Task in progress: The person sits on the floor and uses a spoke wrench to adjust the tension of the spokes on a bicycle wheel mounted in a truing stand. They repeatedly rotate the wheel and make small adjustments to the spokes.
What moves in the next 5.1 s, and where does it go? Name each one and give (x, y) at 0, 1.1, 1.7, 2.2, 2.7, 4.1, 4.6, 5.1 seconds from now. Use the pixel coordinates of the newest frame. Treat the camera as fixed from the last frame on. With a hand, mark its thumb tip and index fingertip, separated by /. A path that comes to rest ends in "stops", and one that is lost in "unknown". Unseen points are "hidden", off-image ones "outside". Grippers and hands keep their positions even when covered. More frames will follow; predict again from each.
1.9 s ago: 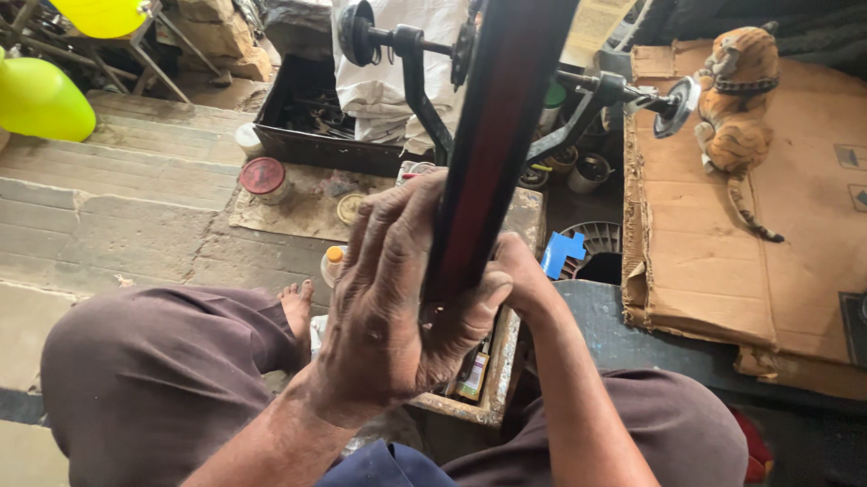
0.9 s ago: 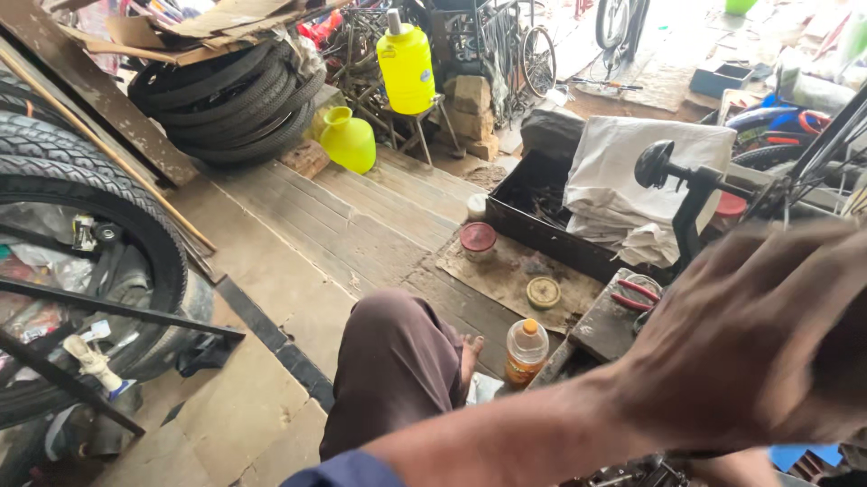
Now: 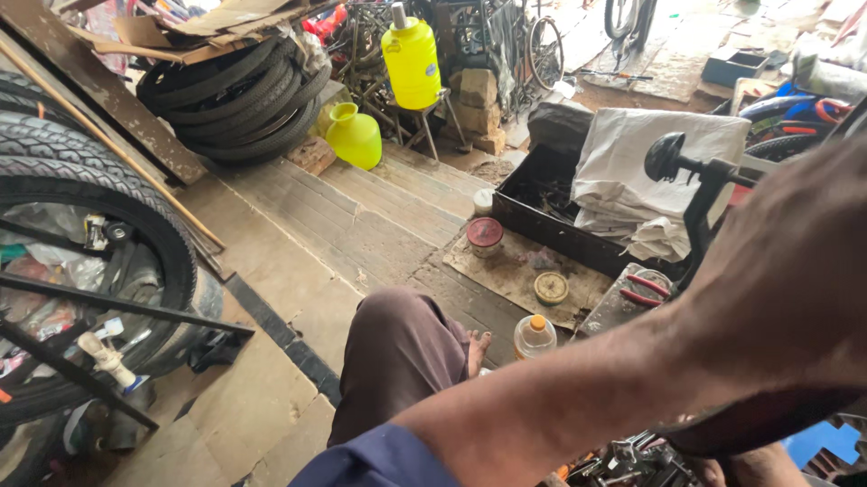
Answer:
bicycle wheel with black rim and red rim tape: (826, 257) (825, 334) (819, 326) (784, 296) (707, 263) (813, 299) hidden hidden
right hand: (662, 313)/(660, 303) (673, 418)/(682, 386) (662, 411)/(684, 387) (667, 432)/(643, 393) (662, 400)/(657, 395) (672, 400)/(679, 390) (685, 418)/(691, 407) (729, 372)/(729, 362)

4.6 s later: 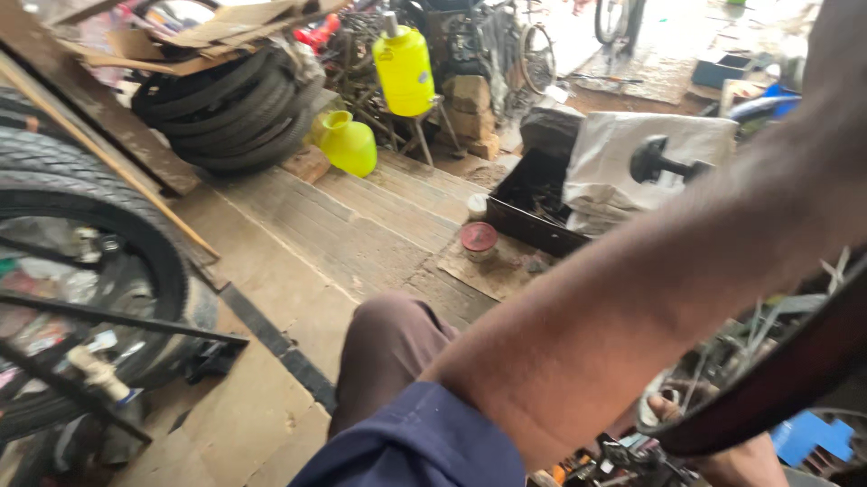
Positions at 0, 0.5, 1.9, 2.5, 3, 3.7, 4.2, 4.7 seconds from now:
bicycle wheel with black rim and red rim tape: hidden hidden (714, 192) (685, 224) (693, 219) (695, 267) (709, 283) (715, 291)
small round metal spoke wrench: hidden (711, 376) hidden (660, 385) (702, 386) (762, 388) (688, 399) hidden
right hand: (678, 417)/(683, 406) (718, 370)/(718, 360) (657, 387)/(658, 368) (670, 384)/(649, 367) (626, 400)/(623, 384) (781, 382)/(760, 366) (683, 393)/(677, 386) (680, 392)/(675, 377)

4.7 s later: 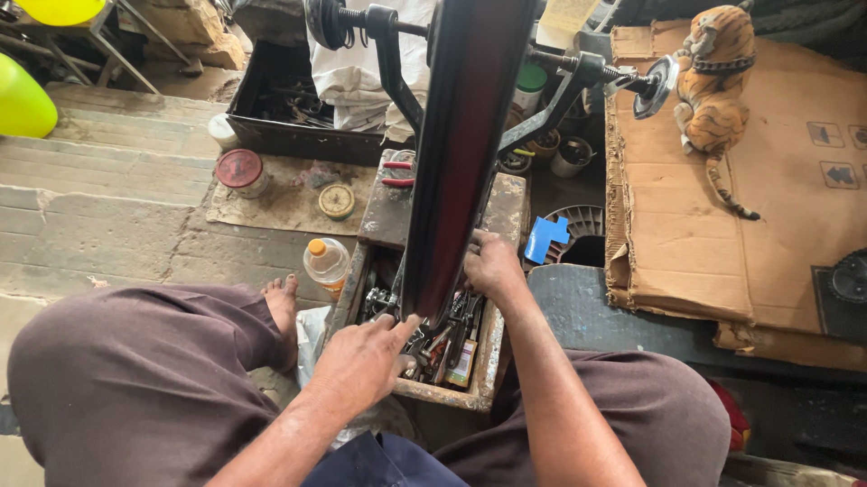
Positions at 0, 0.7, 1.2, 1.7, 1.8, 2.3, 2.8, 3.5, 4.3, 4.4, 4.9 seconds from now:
bicycle wheel with black rim and red rim tape: (462, 149) (456, 153) (448, 153) (452, 152) (453, 153) (445, 154) (434, 156) (433, 139) (500, 107) (500, 102) (514, 97)
left hand: (411, 365)/(410, 314) (415, 324)/(406, 286) (401, 314)/(410, 295) (403, 318)/(409, 296) (403, 317)/(409, 295) (403, 321)/(411, 298) (411, 289)/(401, 267) (435, 192)/(415, 169) (460, 205)/(444, 202) (470, 209)/(455, 206) (455, 218)/(458, 220)
right hand: (458, 248)/(453, 237) (452, 250)/(450, 237) (451, 245)/(455, 239) (454, 249)/(453, 237) (454, 249)/(453, 237) (452, 245)/(455, 241) (448, 246)/(449, 244) (437, 244)/(431, 233) (453, 242)/(454, 221) (472, 249)/(466, 232) (458, 272)/(454, 242)

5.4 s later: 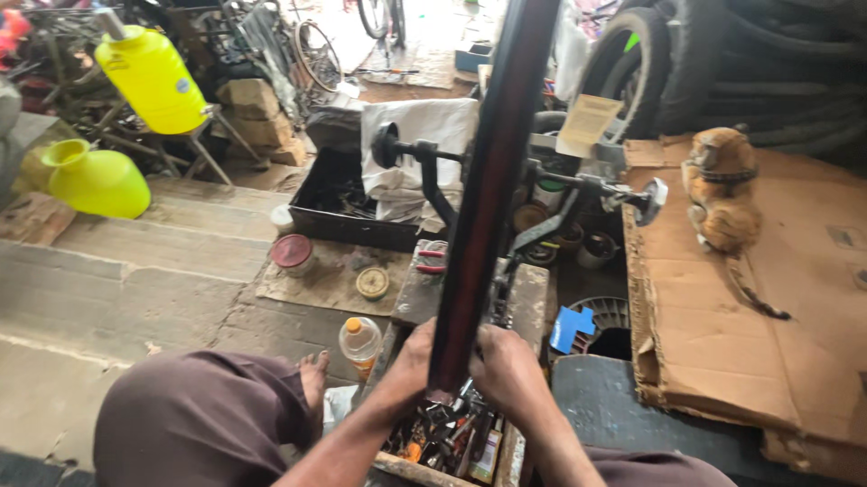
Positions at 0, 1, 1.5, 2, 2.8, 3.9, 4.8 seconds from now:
bicycle wheel with black rim and red rim tape: (494, 183) (478, 193) (487, 206) (434, 218) (447, 228) (428, 231) (415, 225)
left hand: (464, 356)/(466, 339) (444, 359)/(454, 354) (450, 367)/(452, 353) (430, 326)/(437, 311) (440, 366)/(457, 352) (463, 369)/(447, 338) (434, 359)/(437, 350)
right hand: (468, 351)/(463, 338) (471, 307)/(474, 286) (476, 301)/(475, 293) (461, 300)/(480, 278) (462, 302)/(468, 292) (459, 307)/(483, 277) (452, 309)/(460, 309)

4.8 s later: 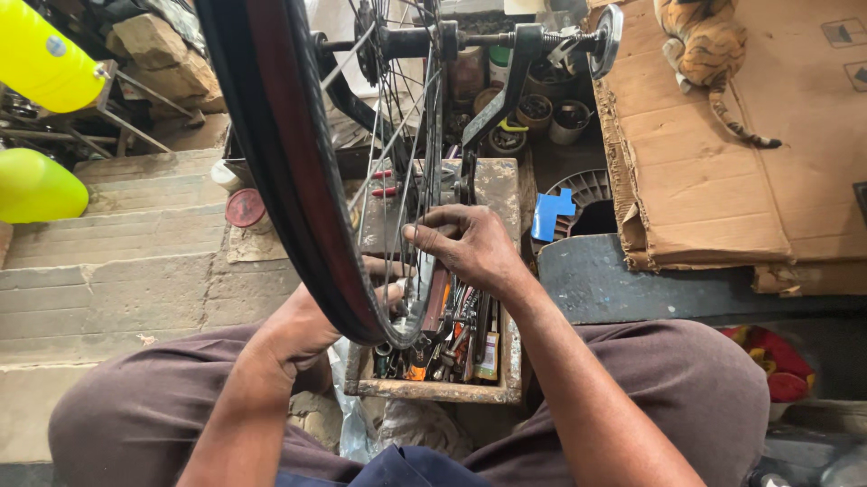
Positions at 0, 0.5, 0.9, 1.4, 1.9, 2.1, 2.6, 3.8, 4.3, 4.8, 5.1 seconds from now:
bicycle wheel with black rim and red rim tape: (339, 149) (352, 152) (343, 157) (332, 150) (371, 92) (375, 96) (357, 103) (416, 149) (418, 156) (410, 160) (411, 161)
small round metal spoke wrench: (404, 288) (407, 290) (408, 287) (409, 283) (440, 249) (453, 236) (486, 199) hidden hidden hidden hidden
left hand: (400, 292)/(405, 280) (426, 292)/(404, 280) (367, 260)/(372, 249) (403, 286)/(406, 261) (427, 275)/(411, 266) (335, 180)/(349, 185) (191, 67)/(348, 40) (396, 340)/(387, 338) (411, 339)/(398, 309) stops
right hand: (408, 233)/(420, 229) (414, 232)/(426, 229) (440, 196)/(441, 206) (421, 210)/(420, 206) (433, 207)/(429, 211) (428, 259)/(434, 268) (492, 203)/(478, 175) (456, 254)/(467, 258) (467, 256)/(473, 256) (457, 255)/(466, 260) (458, 256)/(468, 259)

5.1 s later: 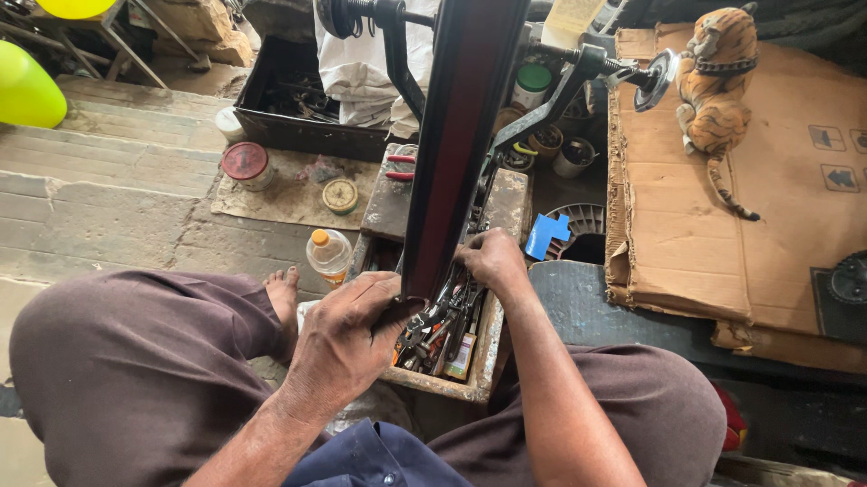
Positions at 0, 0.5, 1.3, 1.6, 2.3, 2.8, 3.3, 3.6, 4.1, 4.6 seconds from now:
bicycle wheel with black rim and red rim tape: (457, 142) (451, 145) (453, 149) (450, 148) (460, 157) (456, 157) (460, 161) stops
left hand: (414, 314)/(412, 284) (417, 313)/(414, 278) (414, 314)/(415, 280) (414, 307)/(420, 278) (427, 287)/(387, 216) (428, 289)/(404, 247) (418, 290)/(411, 262) (412, 305)/(415, 276) (429, 276)/(408, 238) (414, 284)/(407, 255)

